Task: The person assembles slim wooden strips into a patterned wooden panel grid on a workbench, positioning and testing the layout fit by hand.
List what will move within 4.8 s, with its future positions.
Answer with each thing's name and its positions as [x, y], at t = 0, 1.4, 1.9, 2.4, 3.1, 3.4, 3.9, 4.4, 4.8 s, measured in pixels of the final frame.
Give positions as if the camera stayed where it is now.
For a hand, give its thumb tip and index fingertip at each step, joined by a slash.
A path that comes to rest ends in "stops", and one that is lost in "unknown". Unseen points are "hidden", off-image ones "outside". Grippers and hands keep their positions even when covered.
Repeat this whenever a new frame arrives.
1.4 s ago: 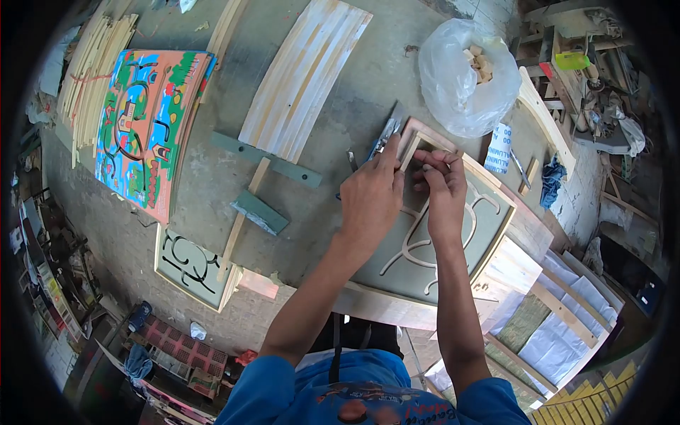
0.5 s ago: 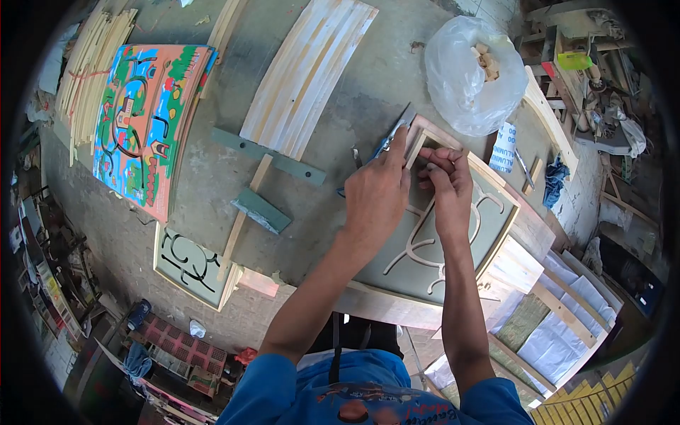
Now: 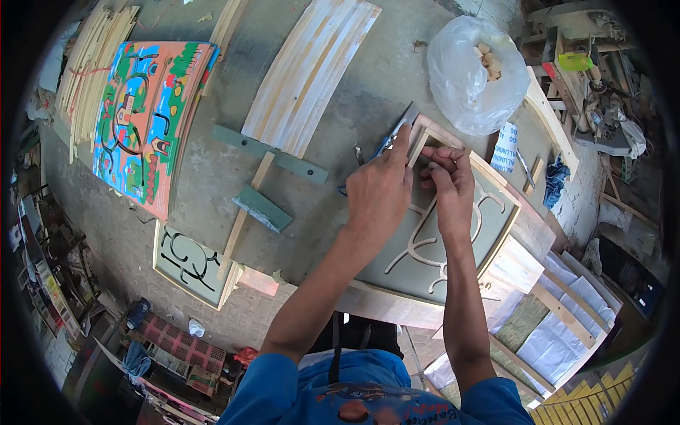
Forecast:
left hand: [405, 170]/[400, 128] [338, 305]/[335, 301] [342, 306]/[338, 303] [343, 295]/[335, 296] [344, 296]/[334, 299] [321, 311]/[314, 311] [281, 334]/[278, 327] [279, 353]/[274, 344] [278, 358]/[276, 352]
right hand: [436, 166]/[437, 153] [398, 261]/[392, 255] [366, 293]/[357, 280] [356, 291]/[345, 274] [346, 297]/[338, 286] [365, 297]/[349, 289] [297, 318]/[304, 280] [315, 331]/[312, 321] [410, 350]/[410, 349]

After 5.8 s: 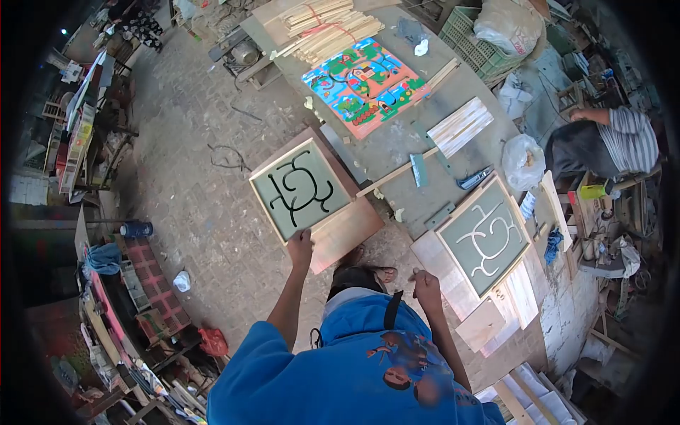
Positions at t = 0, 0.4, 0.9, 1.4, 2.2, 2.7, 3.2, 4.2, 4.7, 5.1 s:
maze panel with colorful front and gray-green back: [363, 86] [363, 86] [369, 81] [443, 77] [498, 250] [538, 272] [590, 242] [533, 231] [493, 235] [482, 257]
left hand: [310, 229]/[311, 231] [370, 137]/[360, 117] [373, 132]/[372, 101] [393, 161]/[425, 121] [468, 213]/[472, 197] [537, 234]/[545, 218] [632, 192]/[627, 158] [565, 235]/[560, 218] [500, 212]/[503, 216] [474, 216]/[471, 216]
right hand: [418, 270]/[414, 281] [424, 282]/[423, 274] [418, 282]/[417, 275] [464, 235]/[444, 217] [507, 329]/[519, 314] [565, 348]/[572, 331] [600, 315]/[597, 312] [537, 312]/[551, 304] [533, 296]/[533, 288] [509, 299]/[510, 294]

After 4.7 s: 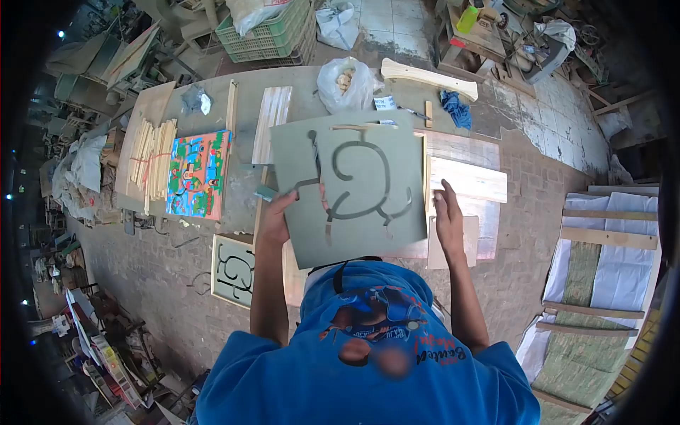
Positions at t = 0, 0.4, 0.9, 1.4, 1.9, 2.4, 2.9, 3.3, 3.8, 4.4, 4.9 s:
maze panel with colorful front and gray-green back: [351, 186] [380, 199] [377, 186] [377, 178] stops
left hand: [294, 191]/[314, 181] [318, 192]/[322, 190] [323, 188]/[321, 183] [329, 180]/[325, 174] [330, 181]/[326, 174] [334, 181]/[330, 176] [323, 185]/[319, 178] [311, 217]/[310, 208] [314, 226]/[314, 210] [314, 226]/[315, 211] [312, 217]/[311, 212]
right hand: [439, 199]/[437, 187] [434, 212]/[436, 204] [425, 197]/[431, 191] [423, 189]/[431, 181] [419, 189]/[428, 180] [417, 187]/[428, 179] [432, 194]/[439, 187] [429, 229]/[431, 223] [420, 233]/[424, 226] [421, 232]/[424, 227] [455, 221]/[455, 227]

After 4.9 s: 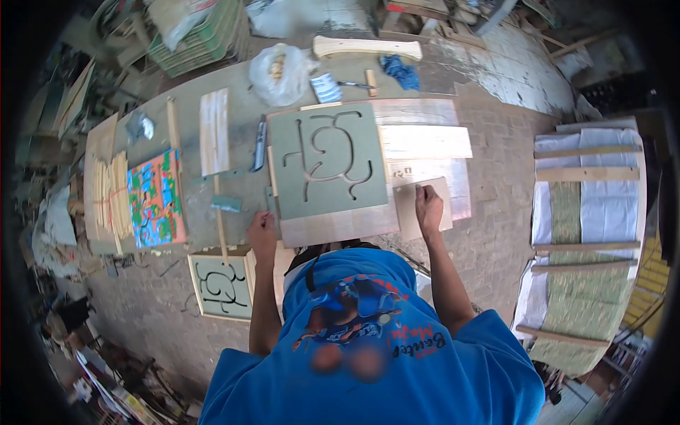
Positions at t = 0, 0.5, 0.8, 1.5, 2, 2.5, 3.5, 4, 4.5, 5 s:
slim pale wooden strip: hidden [426, 159] [426, 157] [427, 159] [428, 160] [476, 129] [304, 152] [302, 146] [315, 143] [321, 153]
slim pale wooden strip: hidden [426, 154] [426, 154] [427, 156] [428, 157] [476, 125] [310, 148] [307, 142] [320, 139] [327, 151]
left hand: [271, 216]/[268, 211] [292, 220]/[289, 215] [295, 227]/[293, 220] [307, 232]/[305, 226] [306, 236]/[303, 230] [363, 191]/[363, 183] [329, 192]/[327, 169] [326, 193]/[325, 172] [339, 198]/[339, 179] [338, 208]/[339, 192]
right hand: [419, 187]/[421, 193] [475, 163]/[473, 156] [471, 161]/[469, 153] [476, 159]/[472, 156] [474, 167]/[473, 158] [539, 153]/[540, 144] [369, 235]/[380, 218] [378, 229]/[373, 223] [375, 210]/[363, 206] [359, 217]/[349, 217]

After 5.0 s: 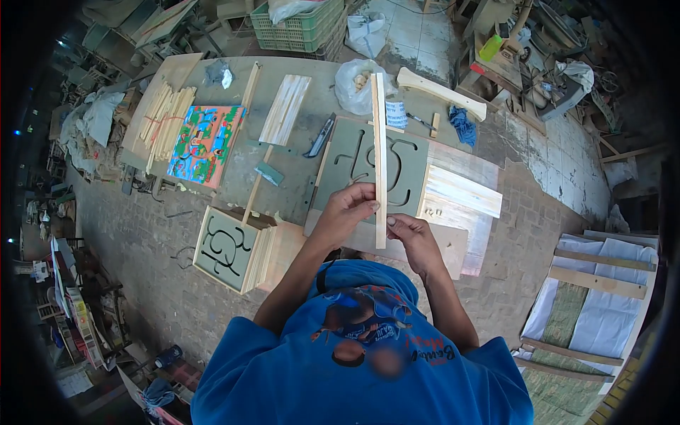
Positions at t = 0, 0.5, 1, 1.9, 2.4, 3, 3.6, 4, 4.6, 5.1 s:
slim pale wooden strip: [377, 159] [378, 161] [349, 154] [299, 151] [257, 162] [242, 173] [274, 161] [309, 165] [311, 167] [255, 172]
slim pale wooden strip: [382, 159] [382, 161] [411, 158] [428, 151] [358, 177] [359, 167] [361, 176] [359, 189] [377, 171] [404, 151]
left hand: [376, 203]/[382, 192] [372, 204]/[378, 193] [353, 193]/[358, 182] [309, 184]/[313, 170] [278, 196]/[279, 182] [262, 199]/[262, 189] [278, 196]/[274, 189] [271, 199]/[270, 190] [267, 198]/[263, 192] [247, 208]/[244, 203]
right hand: [389, 220]/[379, 219] [385, 221]/[378, 218] [404, 215]/[398, 209] [432, 206]/[426, 195] [413, 203]/[413, 195] [391, 211]/[393, 206] [392, 217]/[393, 212] [398, 218]/[398, 215] [399, 213]/[400, 209] [379, 163]/[381, 167]

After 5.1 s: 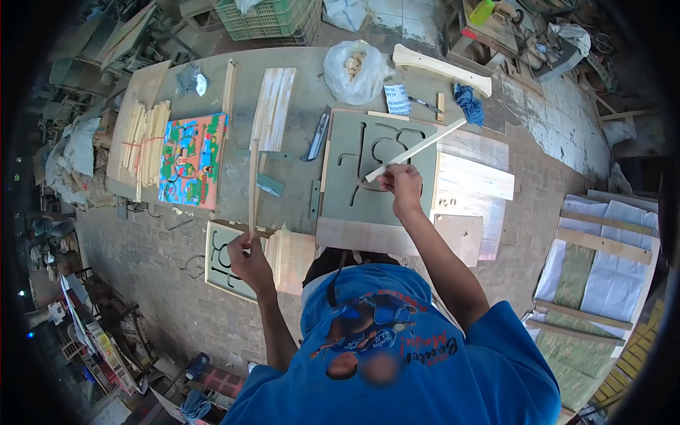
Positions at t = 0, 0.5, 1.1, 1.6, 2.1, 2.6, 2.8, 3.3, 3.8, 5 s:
slim pale wooden strip: [253, 193] [357, 196] [376, 222] stops
slim pale wooden strip: [416, 149] [486, 151] [513, 205] [509, 202] [500, 196] [454, 189] [454, 194] [412, 177] [390, 139] [381, 115]
left hand: [254, 239]/[249, 235] [309, 204]/[312, 198] [356, 226]/[360, 224] [353, 224]/[358, 221] [355, 224]/[358, 214] [398, 231]/[389, 219] [389, 225]/[378, 212] [331, 197]/[317, 181] [323, 143]/[317, 135] [331, 113]/[331, 112]
right hand: [391, 166]/[392, 169] [455, 167]/[455, 169] [486, 219]/[486, 220] [483, 219]/[483, 219] [473, 217]/[473, 217] [423, 211]/[425, 211] [418, 213]/[421, 213] [490, 181]/[483, 175] [456, 145]/[456, 145] [437, 124]/[438, 127]

